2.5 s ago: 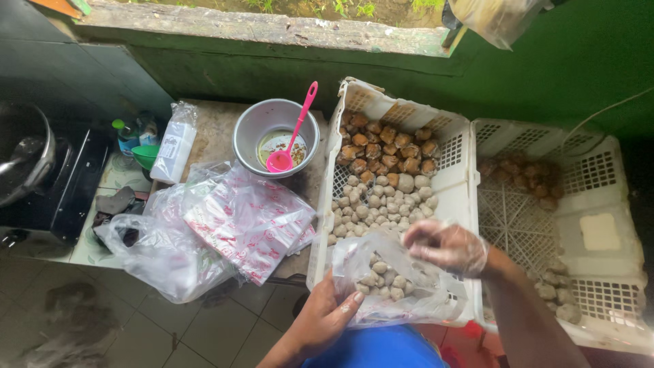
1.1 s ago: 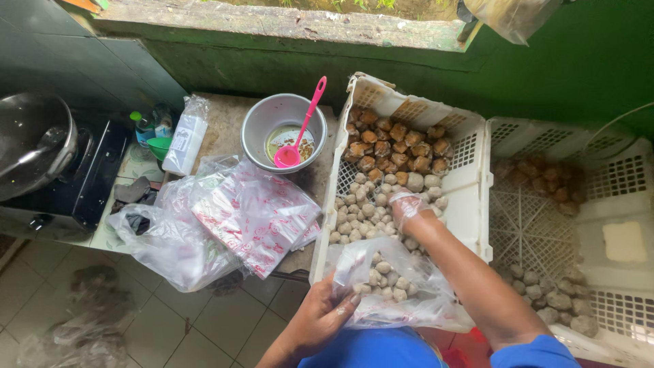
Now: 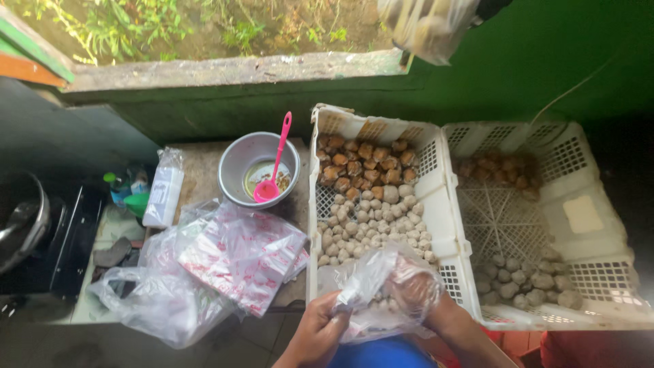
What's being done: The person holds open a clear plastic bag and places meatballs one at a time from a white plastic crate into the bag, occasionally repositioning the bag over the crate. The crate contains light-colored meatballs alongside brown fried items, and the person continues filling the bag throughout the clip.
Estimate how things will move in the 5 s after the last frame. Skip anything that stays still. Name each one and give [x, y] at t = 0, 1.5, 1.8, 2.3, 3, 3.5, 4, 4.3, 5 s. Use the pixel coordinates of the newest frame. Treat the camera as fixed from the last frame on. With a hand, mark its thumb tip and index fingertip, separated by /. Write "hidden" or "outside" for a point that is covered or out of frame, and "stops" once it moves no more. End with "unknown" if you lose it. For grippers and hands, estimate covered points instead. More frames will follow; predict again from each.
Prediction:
clear plastic bag of meatballs: [376, 294] [381, 255] [370, 254] [377, 263] [383, 259] [395, 278] [370, 289] [376, 296] [389, 295]
left hand: [350, 311]/[360, 298] [372, 268]/[379, 262] [363, 265]/[370, 258] [363, 284]/[362, 275] [375, 272]/[384, 248] [349, 275]/[350, 267] [332, 268]/[334, 261] [334, 284]/[345, 282] [348, 295]/[356, 300]
right hand: [382, 284]/[377, 281] [405, 263]/[407, 249] [391, 253]/[394, 239] [394, 259]/[398, 241] [390, 257]/[395, 234] [407, 272]/[414, 244] [395, 300]/[385, 277] [397, 307]/[386, 283] [457, 282]/[452, 272]

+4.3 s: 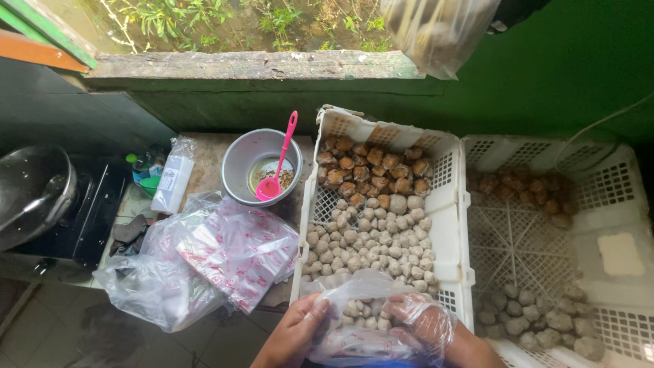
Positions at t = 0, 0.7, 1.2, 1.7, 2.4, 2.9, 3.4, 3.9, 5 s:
clear plastic bag of meatballs: [370, 319] [376, 327] [376, 326] [379, 321] [385, 302] [384, 301] [384, 315] [383, 323] [392, 331]
left hand: [324, 303]/[337, 301] [334, 320]/[343, 325] [328, 326]/[336, 331] [329, 322]/[340, 323] [347, 291]/[358, 290] [340, 293]/[352, 284] [328, 295]/[342, 294] [325, 296]/[339, 296] [330, 308]/[341, 311]
right hand: [393, 333]/[384, 305] [455, 323]/[452, 311] [380, 237]/[381, 240] [395, 207]/[394, 206] [428, 232]/[436, 223] [434, 235]/[441, 228] [433, 239]/[440, 233] [473, 250]/[473, 249] [433, 317]/[429, 309]

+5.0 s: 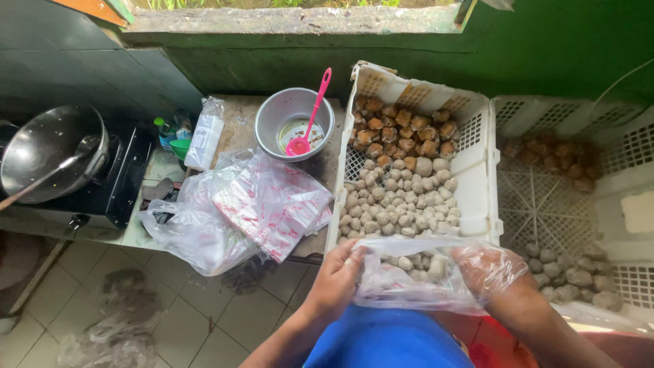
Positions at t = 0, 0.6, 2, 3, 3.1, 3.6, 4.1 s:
clear plastic bag of meatballs: [421, 272] [416, 274] [422, 264] [418, 265] [423, 250] [411, 175] [407, 165]
left hand: [363, 249]/[373, 253] [386, 269]/[375, 282] [386, 280]/[391, 278] [395, 250]/[399, 259] [395, 217]/[406, 226] [374, 151]/[387, 156] [371, 160]/[380, 165]
right hand: [460, 261]/[454, 256] [434, 286]/[439, 282] [455, 218]/[452, 213] [433, 272]/[417, 243] [442, 259]/[421, 209] [454, 195]/[450, 141] [399, 225]/[398, 227]

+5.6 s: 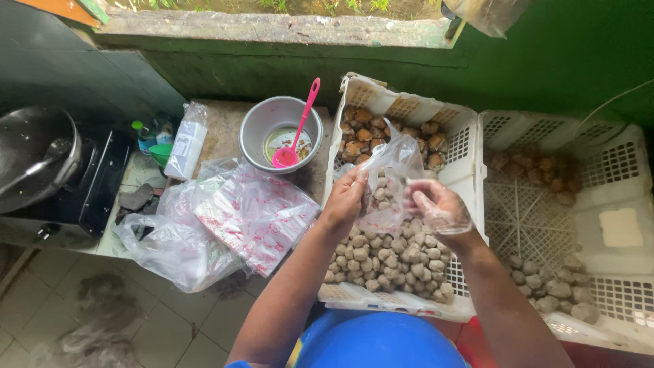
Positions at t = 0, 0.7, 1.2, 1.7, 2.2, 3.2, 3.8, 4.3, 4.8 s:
right hand: [409, 197]/[404, 186] [397, 222]/[392, 209] [369, 236]/[365, 229] [399, 262]/[386, 245] [381, 234]/[373, 239] [391, 266]/[388, 258] [370, 232]/[360, 228] [390, 239]/[379, 228] [381, 224]/[370, 220]

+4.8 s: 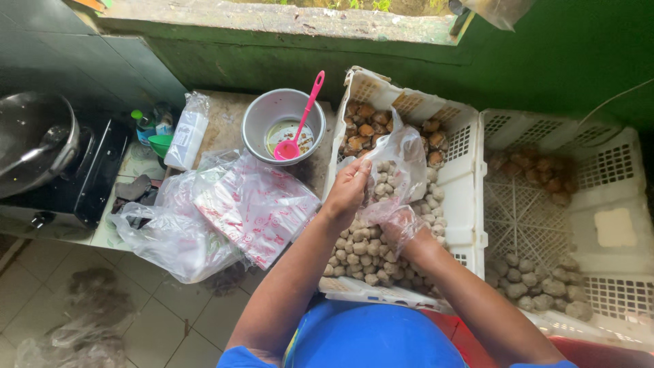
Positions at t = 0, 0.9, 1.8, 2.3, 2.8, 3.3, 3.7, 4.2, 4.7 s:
left hand: [371, 161]/[386, 153] [370, 167]/[374, 161] [365, 163]/[375, 167] [363, 164]/[376, 171] [361, 163]/[375, 166] [365, 164]/[375, 172] [364, 176]/[373, 184] [360, 174]/[372, 174] [362, 172]/[374, 172]
right hand: [381, 219]/[370, 216] [447, 183]/[442, 174] [391, 207]/[379, 203] [448, 194]/[452, 190] [385, 230]/[391, 228] [412, 208]/[409, 199] [412, 241]/[409, 236] [397, 231]/[391, 232] [388, 245]/[383, 233]

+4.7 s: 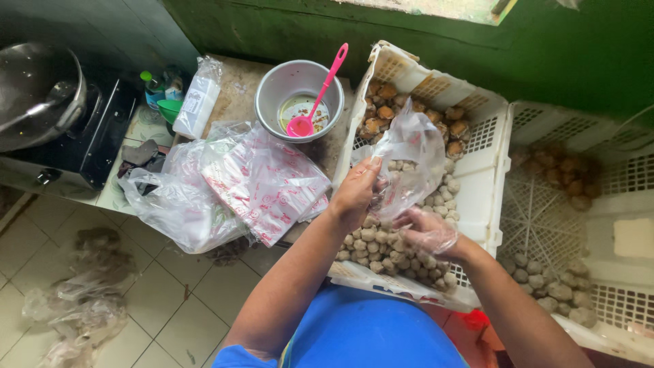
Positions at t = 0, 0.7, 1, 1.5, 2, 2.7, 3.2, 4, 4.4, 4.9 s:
clear plastic bag of meatballs: [407, 166] [405, 158] [402, 163] [404, 164] [407, 162] [401, 161] [402, 169] [402, 163] [425, 174] [411, 172]
left hand: [379, 157]/[392, 157] [379, 160]/[389, 166] [377, 161]/[390, 163] [387, 157]/[397, 162] [387, 159]/[398, 164] [379, 157]/[393, 157] [379, 156]/[391, 158] [380, 159]/[393, 162] [392, 172]/[396, 168] [382, 155]/[392, 156]
right hand: [397, 234]/[393, 221] [408, 187]/[402, 167] [400, 239]/[399, 228] [394, 246]/[392, 231] [420, 203]/[415, 203] [429, 164]/[426, 161] [418, 176]/[416, 168] [393, 166]/[384, 155] [458, 190]/[487, 173] [435, 221]/[415, 204]

